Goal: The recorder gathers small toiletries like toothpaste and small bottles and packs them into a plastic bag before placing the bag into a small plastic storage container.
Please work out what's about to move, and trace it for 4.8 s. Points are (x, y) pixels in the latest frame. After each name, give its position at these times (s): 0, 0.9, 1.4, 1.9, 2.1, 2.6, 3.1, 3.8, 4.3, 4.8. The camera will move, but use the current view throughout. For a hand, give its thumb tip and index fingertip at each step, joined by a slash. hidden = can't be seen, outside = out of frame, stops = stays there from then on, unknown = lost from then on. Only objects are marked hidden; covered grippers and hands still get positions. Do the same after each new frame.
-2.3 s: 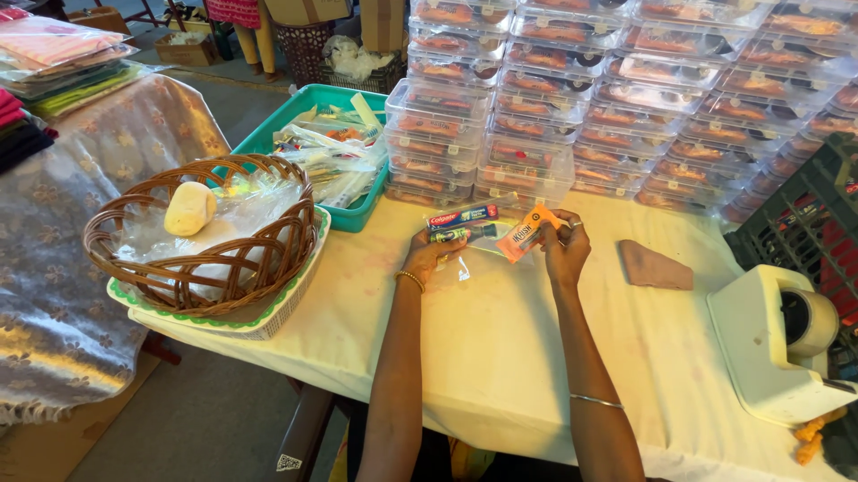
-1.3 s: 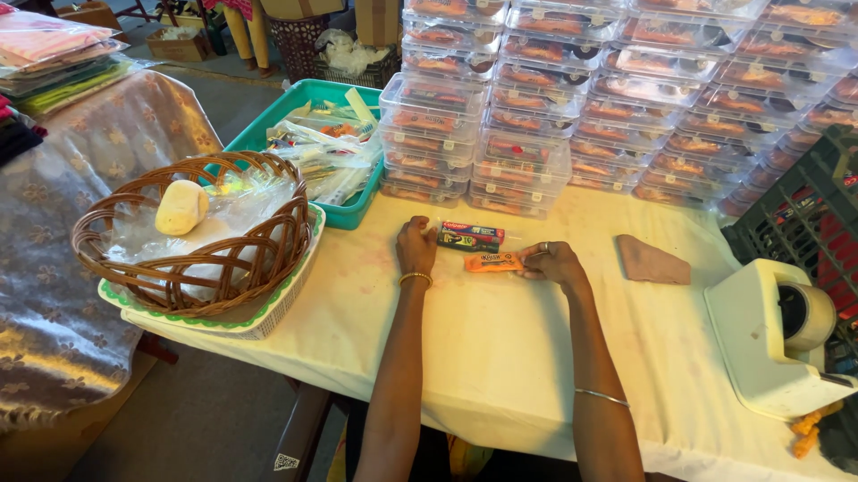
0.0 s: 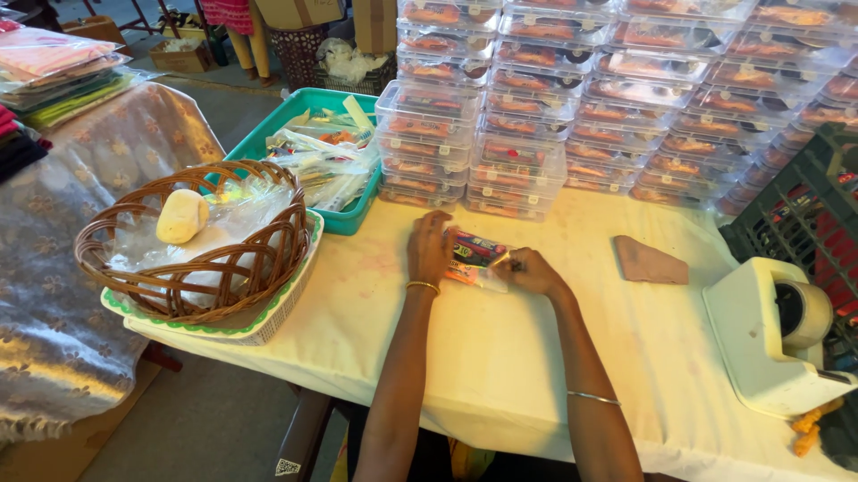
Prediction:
clear plastic bag with toothpaste and small bottle: (476, 256) (465, 257) (465, 257) (472, 254) (477, 250) (492, 234) (508, 242) stops
small orange sachet: (465, 274) (442, 266) (442, 266) (447, 262) (455, 259) (481, 252) stops
left hand: (452, 228)/(447, 219) (522, 294)/(511, 249) (524, 292)/(514, 251) (520, 304)/(510, 266) (514, 316)/(511, 288) (489, 204)/(489, 200) (479, 217)/(480, 191) (489, 217)/(486, 208) (485, 213)/(485, 202) (473, 213)/(476, 211)
right hand: (493, 273)/(488, 269) (650, 372)/(668, 382) (814, 459)/(833, 467) outside (787, 453)/(778, 467) (585, 208)/(598, 211) (523, 236)/(528, 220) (549, 226)/(552, 211) (555, 224)/(559, 207) (556, 231)/(547, 224)

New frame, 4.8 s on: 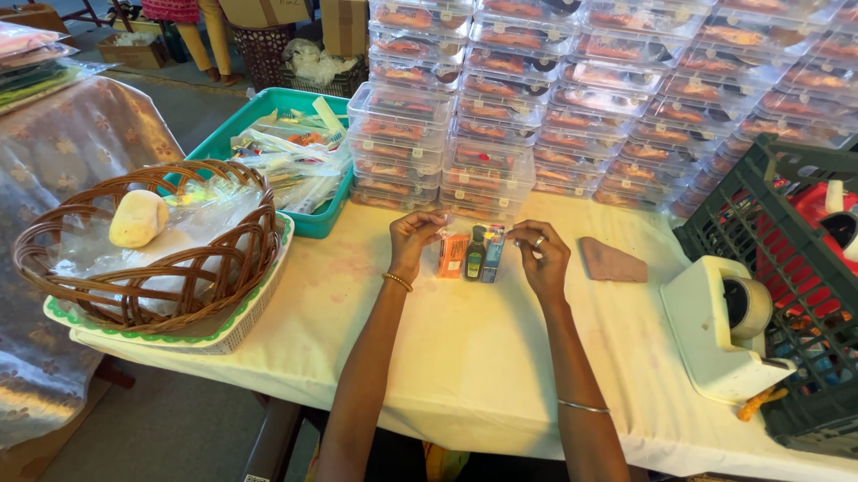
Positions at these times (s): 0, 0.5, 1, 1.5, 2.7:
clear plastic bag with toothpaste and small bottle: (472, 252) (473, 252) (479, 252) (478, 254) (489, 247)
small orange sachet: (452, 256) (453, 255) (459, 255) (458, 255) (474, 240)
left hand: (439, 221)/(441, 219) (431, 206)/(429, 212) (449, 222)/(448, 208) (451, 222)/(449, 216) (450, 259)/(457, 261)
right hand: (519, 238)/(510, 231) (518, 238)/(510, 233) (527, 233)/(519, 230) (503, 243)/(516, 217) (517, 277)/(521, 268)

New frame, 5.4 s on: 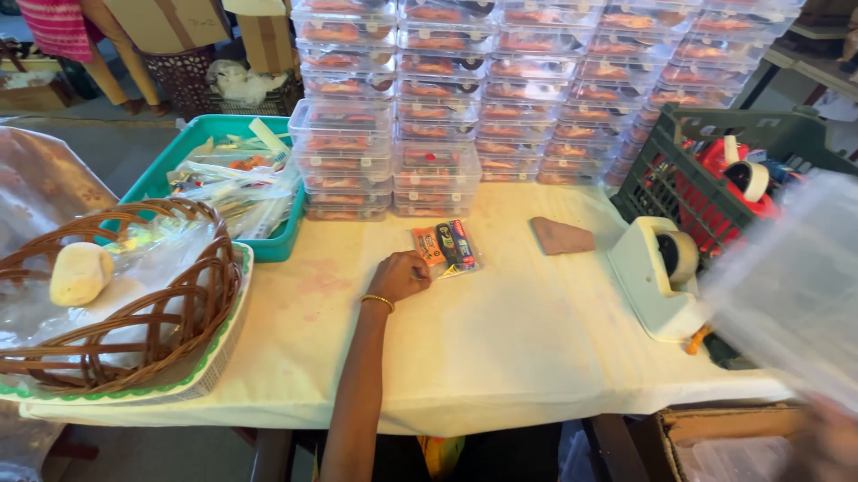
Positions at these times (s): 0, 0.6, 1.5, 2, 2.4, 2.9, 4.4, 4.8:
clear plastic bag with toothpaste and small bottle: (446, 249) (448, 264) stops
small orange sachet: (428, 248) hidden hidden hidden hidden hidden (439, 265) (439, 267)
clear plastic container with hinged lid: hidden (395, 229) (379, 229) (367, 230) (365, 231) (397, 255) (359, 230) (360, 231)
left hand: (427, 279)/(423, 275) (426, 269)/(370, 210) (384, 245)/(376, 220) (314, 238)/(364, 209) (315, 238)/(373, 217) (307, 228)/(348, 207) (294, 233)/(312, 218) (298, 233)/(316, 219)

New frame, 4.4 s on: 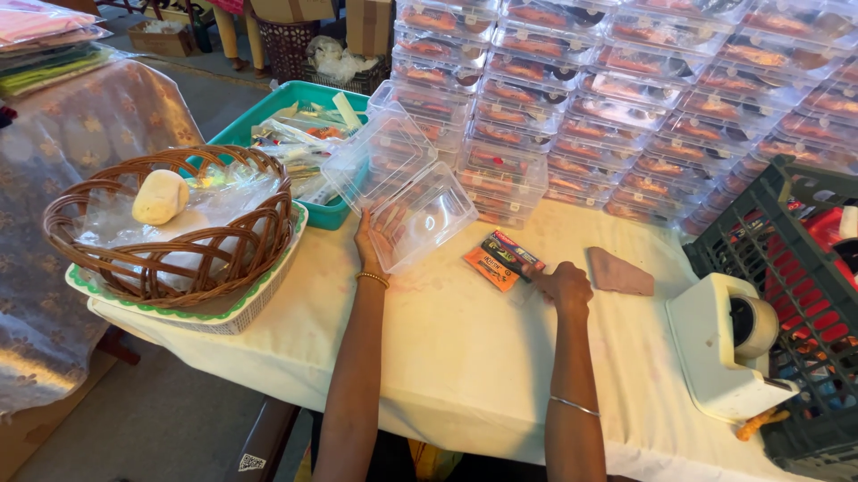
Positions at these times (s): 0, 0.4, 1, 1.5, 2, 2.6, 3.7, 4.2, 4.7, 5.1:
clear plastic bag with toothpaste and small bottle: (507, 261) (502, 263) (509, 252) (544, 231) (527, 224) (455, 257) (456, 266) (461, 270) stops
small orange sachet: (491, 269) (490, 270) (502, 263) (539, 243) (527, 240) (458, 273) (457, 282) (461, 286) (457, 287) (465, 289)
clear plastic container with hinged lid: (422, 217) (421, 219) (426, 223) (460, 265) (484, 273) stops
left hand: (362, 207)/(381, 197) (366, 208)/(385, 199) (371, 206)/(390, 201) (425, 221)/(430, 233) (407, 212)/(401, 205) (412, 209)/(410, 204) (448, 285)/(455, 256) (449, 287)/(448, 260) (447, 291)/(449, 261) (449, 290)/(459, 258)
right hand: (523, 268)/(547, 292) (517, 279)/(538, 292) (543, 247)/(545, 248) (576, 227)/(587, 228) (579, 226)/(580, 223) (498, 254)/(503, 248) (472, 284)/(475, 246) (481, 293)/(477, 251) (486, 294)/(478, 256) (484, 296)/(482, 259)

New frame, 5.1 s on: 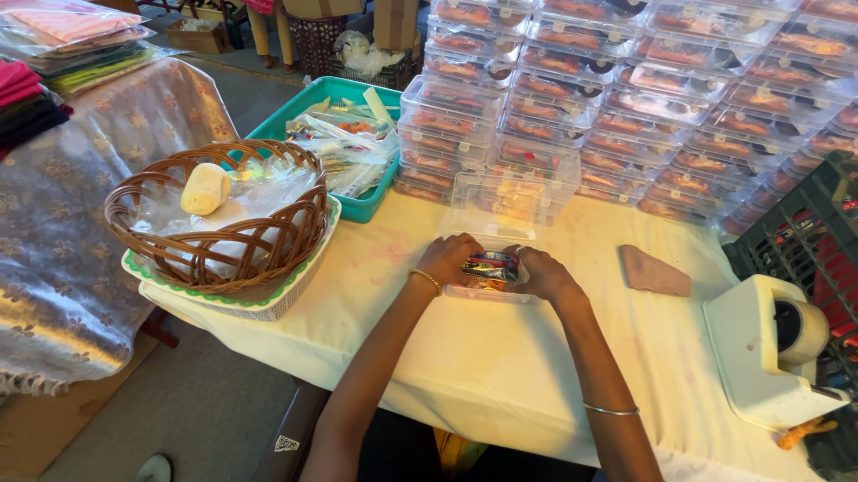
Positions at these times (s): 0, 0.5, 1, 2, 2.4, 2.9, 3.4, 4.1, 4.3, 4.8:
clear plastic bag with toothpaste and small bottle: (491, 268) (497, 268) (508, 267) (510, 264) (511, 266) (513, 263) (515, 263) (542, 248) stops
small orange sachet: (488, 284) (492, 281) (499, 281) (514, 280) (517, 282) (518, 281) (519, 279) (532, 262) stops
clear plastic container with hinged lid: (492, 272) (492, 272) (492, 272) (492, 272) (492, 272) (492, 272) (492, 272) (542, 252) (546, 251) (557, 252)
left hand: (470, 284)/(482, 252) (478, 282)/(491, 251) (510, 290)/(489, 279) (506, 300)/(490, 284) (508, 302)/(489, 286) (509, 299)/(492, 283) (511, 299)/(495, 283) (493, 221)/(480, 204) (485, 215)/(489, 204) (461, 206)/(495, 207)
right hand: (507, 292)/(506, 254) (516, 284)/(519, 263) (512, 305)/(526, 289) (831, 473)/outside (823, 475)/outside unknown

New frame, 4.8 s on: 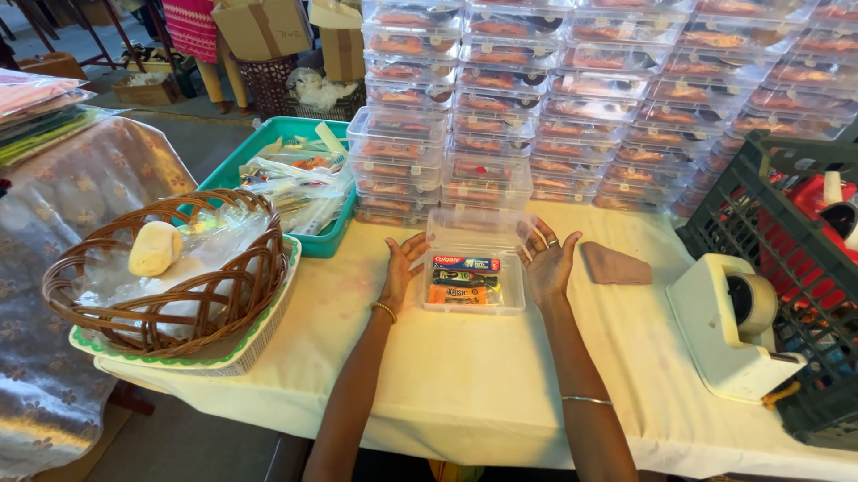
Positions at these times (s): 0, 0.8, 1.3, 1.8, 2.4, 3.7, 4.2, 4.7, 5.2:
clear plastic bag with toothpaste and small bottle: (465, 281) (465, 281) (465, 281) (465, 281) (456, 239) (490, 157) stops
small orange sachet: (457, 295) (457, 295) (457, 295) (457, 295) (448, 254) hidden hidden hidden hidden
clear plastic container with hinged lid: (473, 277) (472, 270) (470, 269) (470, 268) (461, 240) (485, 157) (510, 158) stops
left hand: (388, 238)/(425, 233) (415, 244)/(422, 250) (439, 265)/(424, 251) (441, 269)/(420, 252) (426, 255)/(409, 226) (425, 245)/(435, 244) (436, 266)/(442, 269) (441, 261)/(444, 259) (478, 322)/(465, 319)
right hand: (579, 232)/(533, 219) (511, 251)/(521, 266) (494, 271)/(516, 259) (493, 271)/(518, 269) (498, 246)/(517, 250) (531, 173)/(547, 169) outside outside outside

